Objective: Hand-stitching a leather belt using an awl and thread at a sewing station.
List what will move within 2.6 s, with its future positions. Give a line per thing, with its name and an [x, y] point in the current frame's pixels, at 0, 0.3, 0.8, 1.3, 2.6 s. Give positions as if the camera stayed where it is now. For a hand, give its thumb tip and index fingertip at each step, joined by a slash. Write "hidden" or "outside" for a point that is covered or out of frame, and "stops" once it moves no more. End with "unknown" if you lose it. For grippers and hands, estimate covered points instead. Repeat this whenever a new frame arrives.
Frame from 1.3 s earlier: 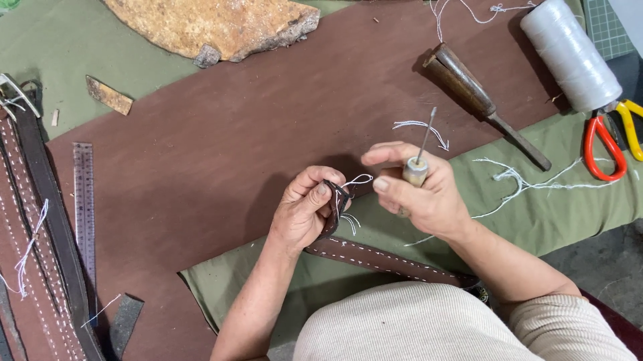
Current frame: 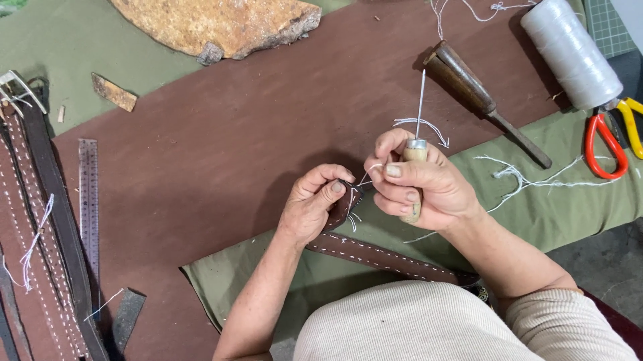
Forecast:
wooden-handled awl: [416, 155] [405, 177] [428, 165] [472, 120] [314, 99]
white stitching thread: [366, 178] [365, 195] [368, 197] [382, 155] [319, 63]
left hand: [344, 183]/[350, 178] [333, 188]/[341, 184] [326, 186]/[334, 180] [315, 170]/[322, 162] [303, 104]/[302, 98]
right hand: [388, 172]/[380, 153] [374, 206]/[367, 186] [396, 195]/[398, 193] [441, 138]/[430, 135] [433, 119]/[424, 119]

